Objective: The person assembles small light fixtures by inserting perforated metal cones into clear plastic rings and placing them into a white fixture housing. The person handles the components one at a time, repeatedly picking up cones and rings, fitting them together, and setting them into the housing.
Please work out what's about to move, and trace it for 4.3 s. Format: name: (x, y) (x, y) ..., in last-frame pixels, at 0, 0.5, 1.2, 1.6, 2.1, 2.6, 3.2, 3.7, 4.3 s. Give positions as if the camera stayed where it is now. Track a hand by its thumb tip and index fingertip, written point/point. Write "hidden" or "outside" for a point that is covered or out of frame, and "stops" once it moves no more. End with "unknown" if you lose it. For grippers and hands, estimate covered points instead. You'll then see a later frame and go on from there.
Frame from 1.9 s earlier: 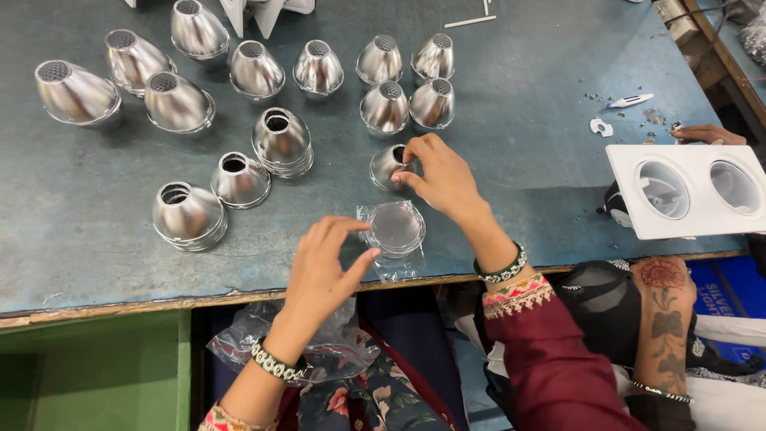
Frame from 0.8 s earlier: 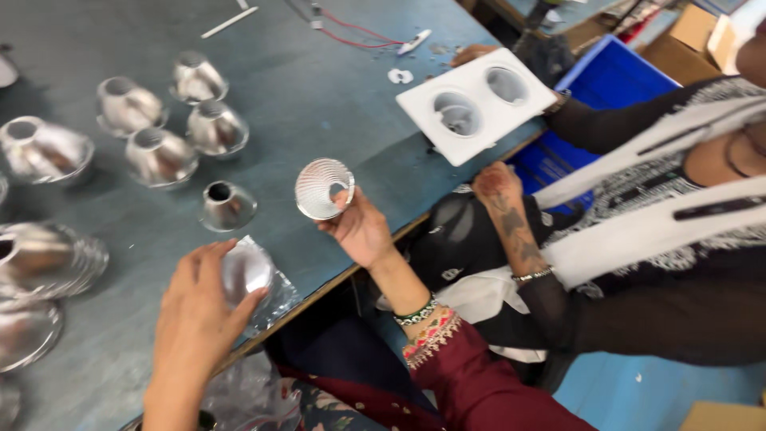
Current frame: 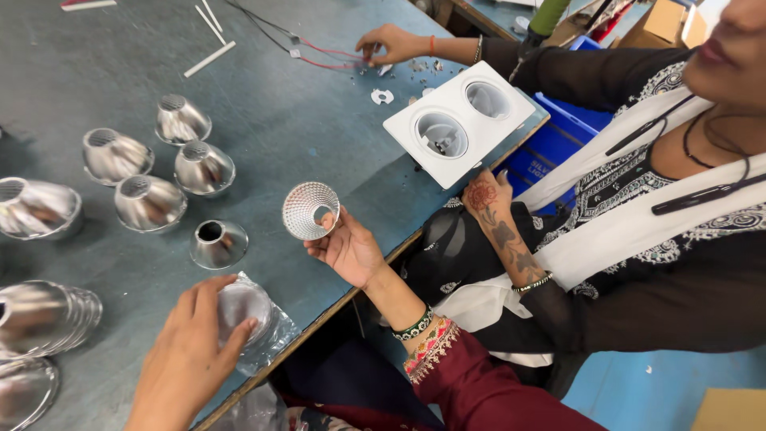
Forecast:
silver reflector cone: (311, 211) (300, 219) (296, 212) (303, 210) (306, 227) (306, 269) (251, 377) (261, 384) (277, 360)
clear plastic lens ring: (243, 311) (238, 323) (237, 309) (188, 306) (194, 343) (202, 389) (228, 398) (240, 402) (258, 371)
left hand: (253, 325)/(227, 280) (253, 354)/(224, 297) (253, 335)/(232, 273) (216, 342)/(184, 279) (209, 412)/(200, 349) (225, 418)/(180, 353) outside/(210, 372) outside/(223, 371) (276, 392)/(241, 337)
right hand: (345, 206)/(318, 217) (335, 209)/(327, 233) (330, 207)/(314, 223) (338, 205)/(311, 216) (330, 237)/(326, 205) (324, 278)/(310, 237) (282, 404)/(258, 352) (286, 412)/(263, 362) (301, 386)/(277, 332)

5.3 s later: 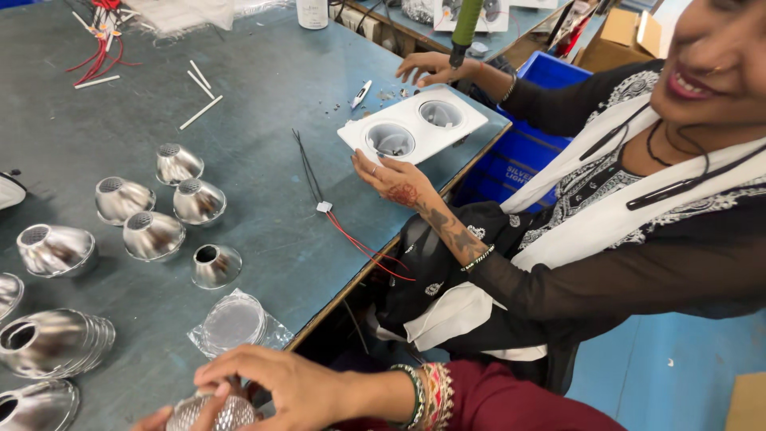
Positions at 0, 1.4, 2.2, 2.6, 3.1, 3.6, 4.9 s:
silver reflector cone: (212, 414) (256, 371) (221, 404) (226, 404) (210, 430) outside (69, 277)
clear plastic lens ring: (209, 421) (261, 378) (233, 419) (239, 414) outside outside (68, 276)
left hand: (234, 385)/(193, 363) (271, 395)/(239, 349) (268, 411)/(227, 385) (251, 415)/(208, 392) (254, 428)/(224, 400) (197, 424)/(191, 397) (102, 418)/(91, 406)
right hand: outside/(213, 388) (392, 261)/(426, 195) (250, 408)/(249, 380) (287, 364)/(281, 345) (267, 402)/(259, 380) outside/(222, 388) (103, 295)/(88, 266)

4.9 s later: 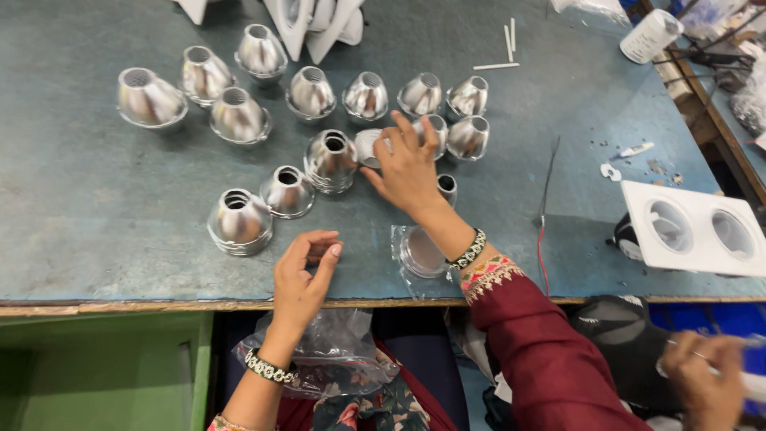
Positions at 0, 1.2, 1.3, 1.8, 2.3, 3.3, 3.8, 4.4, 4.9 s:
silver reflector cone: (445, 188) (445, 188) (452, 193) (514, 211) (489, 281) (440, 303) (441, 307) (387, 306) (397, 294)
clear plastic lens ring: (424, 251) (424, 251) (442, 250) (443, 259) (439, 289) (422, 304) (421, 307) (370, 303) (383, 297)
left hand: (335, 249)/(333, 236) (438, 286)/(434, 224) (433, 285)/(435, 226) (436, 301)/(425, 232) (438, 324)/(433, 259) (434, 348)/(433, 286) (431, 348)/(425, 287) (371, 356)/(355, 293) (354, 306)/(356, 267)
right hand: (367, 171)/(379, 147) (445, 197)/(455, 183) (451, 200)/(465, 179) (530, 217)/(522, 196) (499, 303)/(494, 273) (453, 332)/(462, 315) (442, 337)/(457, 300) (763, 421)/(718, 336) (449, 342)/(461, 274)

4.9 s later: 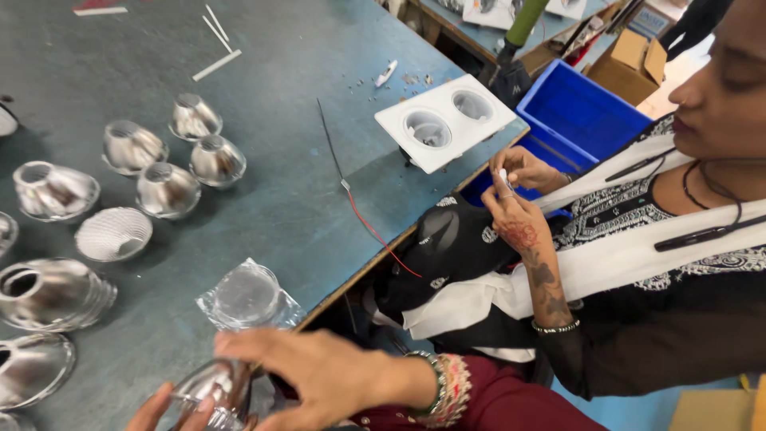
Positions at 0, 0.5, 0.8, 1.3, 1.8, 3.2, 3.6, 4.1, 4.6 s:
silver reflector cone: (213, 393) (206, 396) (225, 399) (213, 428) (249, 398) (269, 422) (261, 429) (96, 223) (84, 242)
clear plastic lens ring: (201, 406) (203, 404) (225, 403) outside (261, 409) outside (263, 430) (85, 235) (90, 249)
left hand: (221, 397)/(198, 357) (222, 388)/(205, 352) (225, 400)/(208, 365) (232, 426)/(206, 396) outside/(212, 403) outside outside/(204, 421) (97, 429)/(35, 426) (115, 419)/(54, 418)
right hand: outside/(235, 350) (222, 412)/(208, 371) (235, 393)/(218, 359) (250, 420)/(235, 382) outside/(228, 391) outside/(266, 417) (282, 403)/(253, 388) (97, 256)/(83, 224) (64, 268)/(37, 226)

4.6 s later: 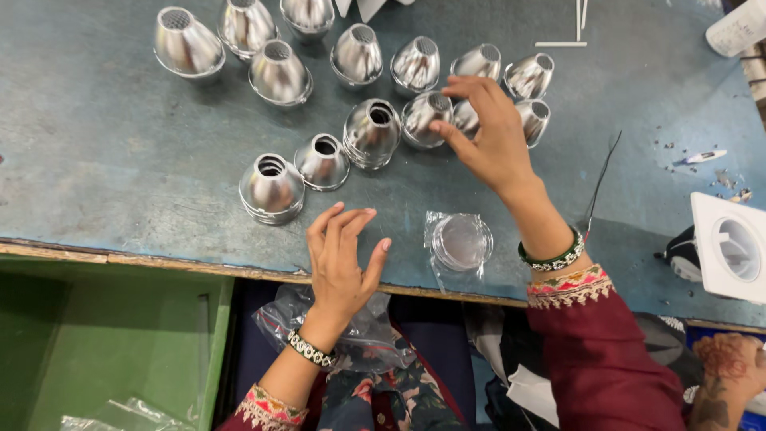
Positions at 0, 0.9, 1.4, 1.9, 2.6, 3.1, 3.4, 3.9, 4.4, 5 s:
silver reflector cone: (372, 127) (454, 159) (451, 224) (586, 229) (558, 227) (552, 215) (524, 221) (480, 304) (466, 318) (466, 323)
silver reflector cone: hidden (428, 163) (406, 242) (399, 225) stops
clear plastic lens ring: (461, 241) (461, 241) (461, 241) (461, 241) (479, 235) (466, 278) (485, 316) (438, 307) (447, 318) (447, 324)
left hand: (384, 241)/(370, 212) (399, 248)/(384, 218) (415, 278)/(391, 210) (421, 254)/(401, 198) (488, 265)/(500, 213) (474, 283)/(465, 262) (496, 349)/(477, 278) (440, 344)/(431, 266) (451, 368)/(455, 302) (452, 371)/(457, 305)
right hand: (430, 129)/(444, 93) (470, 185)/(489, 167) (475, 241)/(477, 234) (603, 249)/(582, 229) (592, 249)/(571, 227) (586, 251)/(564, 251) (573, 247)/(543, 234) (489, 335)/(497, 318) (476, 349)/(484, 331) (475, 353)/(483, 335)

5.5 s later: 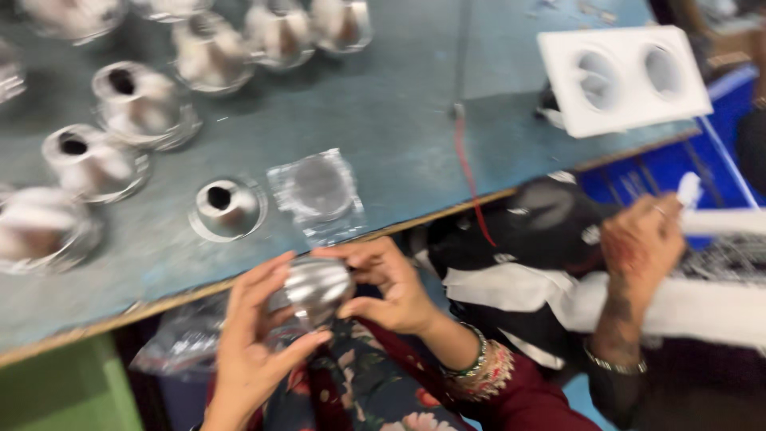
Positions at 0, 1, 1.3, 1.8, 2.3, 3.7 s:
silver reflector cone: (317, 289) (356, 266) (350, 270) (323, 272) (328, 281) outside
clear plastic lens ring: (294, 295) (354, 284) (348, 288) (324, 287) (330, 301) outside
left hand: (323, 340)/(284, 271) (329, 284)/(334, 267) (332, 289)/(333, 268) (293, 274)/(349, 266) (300, 293)/(332, 272) outside
right hand: (346, 307)/(354, 265) (342, 287)/(348, 265) (344, 285)/(338, 268) (328, 291)/(330, 270) (336, 300)/(336, 285) (356, 198)/(353, 177)

